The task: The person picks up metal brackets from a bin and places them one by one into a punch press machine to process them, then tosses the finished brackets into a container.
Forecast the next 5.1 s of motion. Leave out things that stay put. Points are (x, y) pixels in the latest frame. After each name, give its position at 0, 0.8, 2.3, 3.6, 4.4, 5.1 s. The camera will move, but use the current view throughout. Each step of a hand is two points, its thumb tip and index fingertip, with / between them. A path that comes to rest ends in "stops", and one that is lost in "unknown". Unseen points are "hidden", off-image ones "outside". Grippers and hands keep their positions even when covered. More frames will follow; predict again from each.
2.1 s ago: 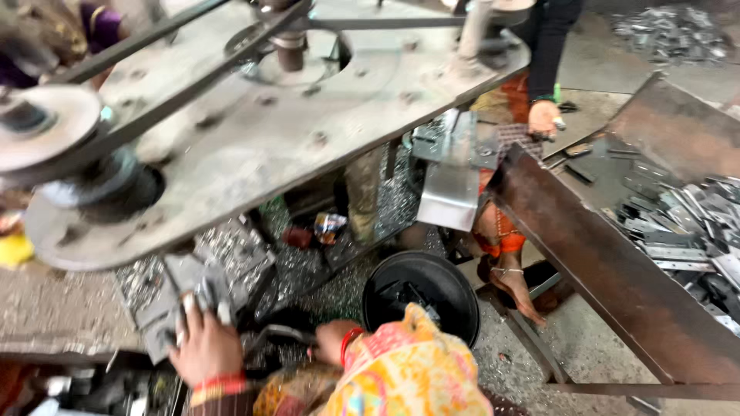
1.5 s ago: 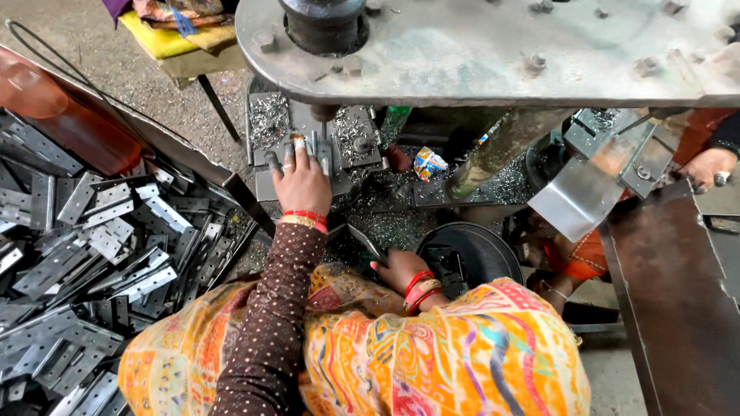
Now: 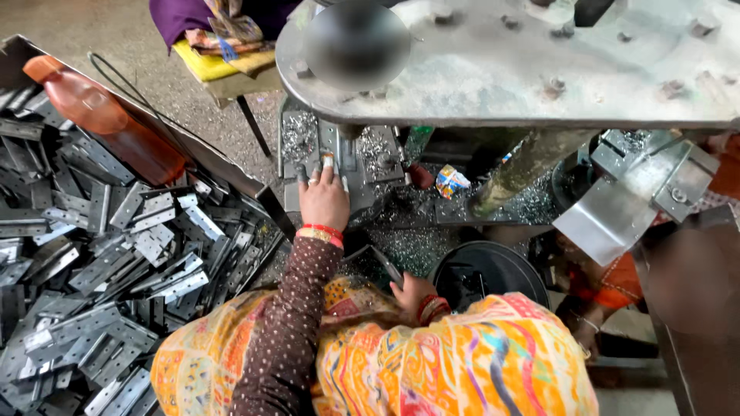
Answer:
steel hinge bracket: hidden hidden (208, 248) (343, 164) (341, 156) (343, 153)
left hand: (342, 188)/(336, 182) (337, 184)/(334, 181) (220, 242)/(211, 243) (352, 201)/(340, 190) (345, 200)/(338, 189) (346, 186)/(338, 180)

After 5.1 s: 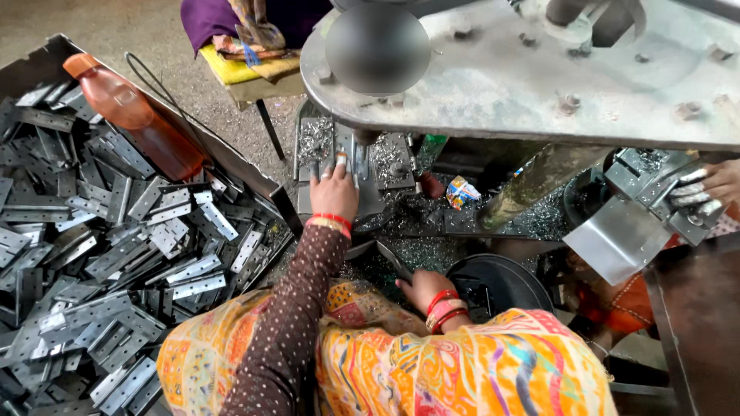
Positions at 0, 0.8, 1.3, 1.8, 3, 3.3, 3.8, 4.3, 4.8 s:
steel hinge bracket: hidden hidden hidden hidden (350, 183) (349, 178) (352, 165) (347, 168) (353, 157)
left hand: (354, 186)/(347, 179) (355, 183)/(348, 181) (353, 180)/(351, 174) (353, 187)/(349, 186) (350, 217)/(338, 202) (354, 199)/(342, 188) (351, 197)/(342, 185) (350, 193)/(344, 185) (353, 191)/(349, 183)

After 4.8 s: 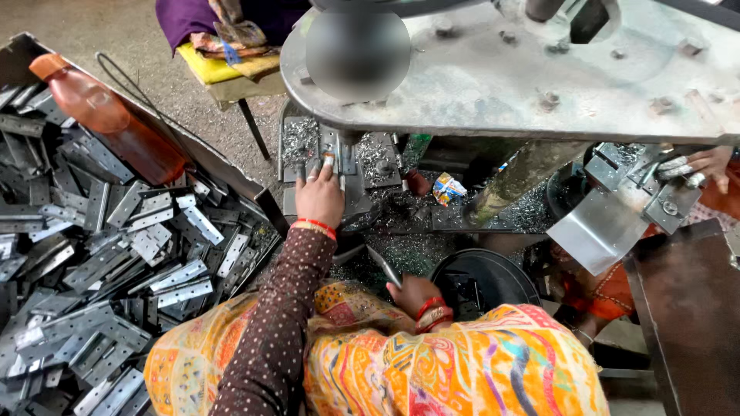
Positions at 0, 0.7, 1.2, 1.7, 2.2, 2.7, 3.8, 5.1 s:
steel hinge bracket: hidden hidden hidden hidden hidden hidden (145, 241) (347, 196)
left hand: (340, 188)/(335, 180) (344, 185)/(339, 175) (346, 186)/(338, 179) (344, 187)/(339, 182) (342, 186)/(338, 180) (346, 179)/(343, 175) (171, 233)/(151, 230) (347, 241)/(338, 216)

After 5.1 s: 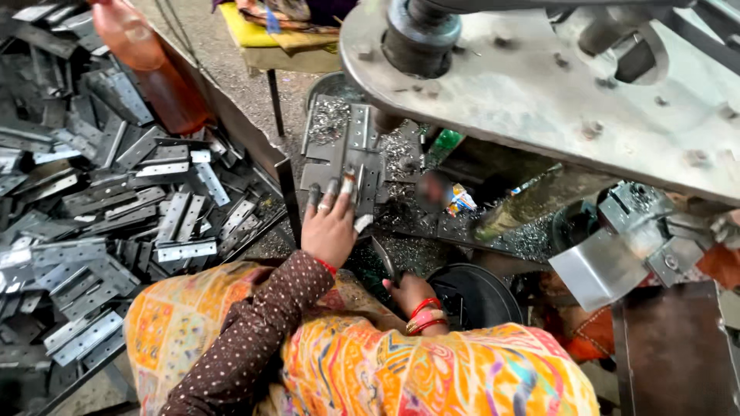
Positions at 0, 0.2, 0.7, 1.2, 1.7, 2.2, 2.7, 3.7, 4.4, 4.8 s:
bent metal lever handle: (380, 251) (380, 252) (383, 252) (392, 243) (401, 234) (433, 264) (388, 279) (388, 279) (388, 279) (369, 270)
steel hinge bracket: (362, 183) (361, 175) (360, 163) (371, 162) (364, 165) (358, 167) stops
left hand: (354, 226)/(350, 200) (361, 200)/(351, 189) (359, 191)/(354, 178) (364, 193)/(360, 187) (307, 247)/(304, 235) (331, 251)/(326, 238) (329, 243)/(325, 222) (321, 249)/(315, 226) (279, 274)/(271, 245) (77, 301)/(35, 259)
right hand: (383, 283)/(399, 285) (383, 285)/(399, 290) (386, 279)/(398, 279) (392, 285)/(403, 288) (405, 277)/(411, 278) (426, 293)/(435, 291) (515, 354)/(524, 348) outside outside (385, 272)/(405, 258)

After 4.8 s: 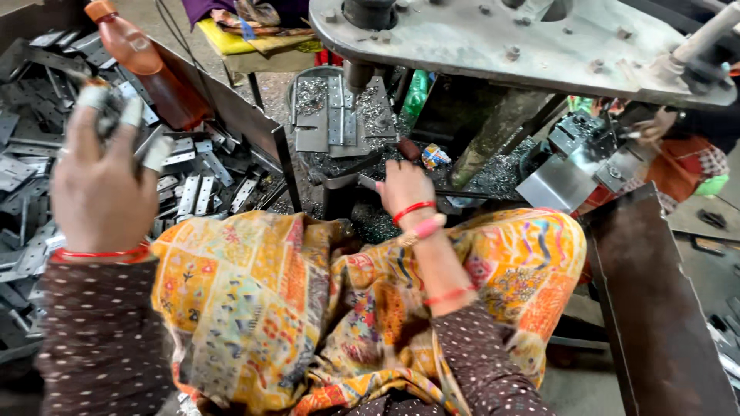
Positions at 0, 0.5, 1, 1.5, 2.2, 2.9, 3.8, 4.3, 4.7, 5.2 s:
bent metal lever handle: (364, 180) (371, 172) (360, 169) (363, 171) (366, 174) (366, 166) (376, 171) (371, 180) (372, 182) (372, 213)
left hand: (160, 152)/(136, 114) (254, 125)/(252, 98) (267, 282)/(291, 257) (244, 125)/(256, 99) (262, 124)/(269, 102) (299, 126)/(310, 106) (286, 121)/(275, 111) (299, 117)/(304, 105) (347, 134)/(337, 129) (343, 139)/(336, 129)
right hand: (378, 184)/(393, 171) (394, 184)/(396, 184) (389, 193)/(389, 191) (381, 194)/(393, 189) (381, 201)/(394, 195) (389, 179)/(391, 184) (386, 190)/(396, 189) (380, 202)/(391, 197) (380, 205)/(393, 200) (380, 233)/(392, 233)

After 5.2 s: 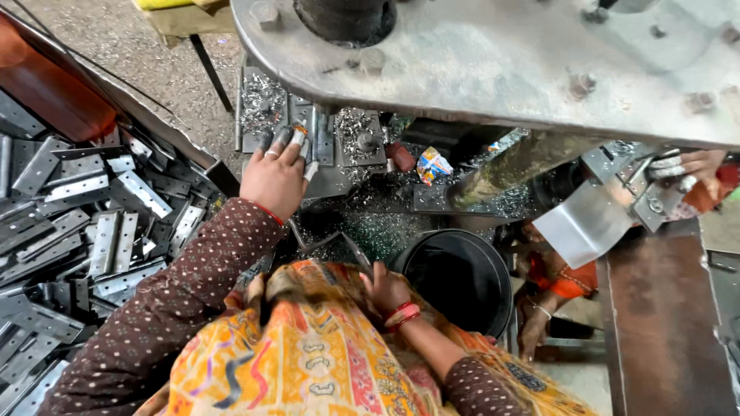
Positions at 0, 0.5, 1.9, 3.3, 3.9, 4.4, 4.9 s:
bent metal lever handle: (351, 245) (350, 241) (353, 234) (347, 226) (347, 220) (349, 230) (351, 228)
steel hinge bracket: (314, 134) (314, 130) (314, 117) hidden hidden hidden hidden
steel hinge bracket: hidden hidden hidden (309, 145) (313, 149) (310, 128) (313, 140)
left hand: (306, 174)/(296, 158) (303, 174)/(296, 158) (305, 155)/(299, 144) (301, 168)/(298, 163) (316, 181)/(299, 162) (310, 168)/(296, 153) (308, 164)/(292, 152)
right hand: (362, 269)/(377, 267) (360, 268)/(373, 264) (370, 266)/(384, 263) (359, 260)/(380, 255) (361, 253)/(380, 250) (360, 258)/(376, 257) (366, 256)/(380, 254)

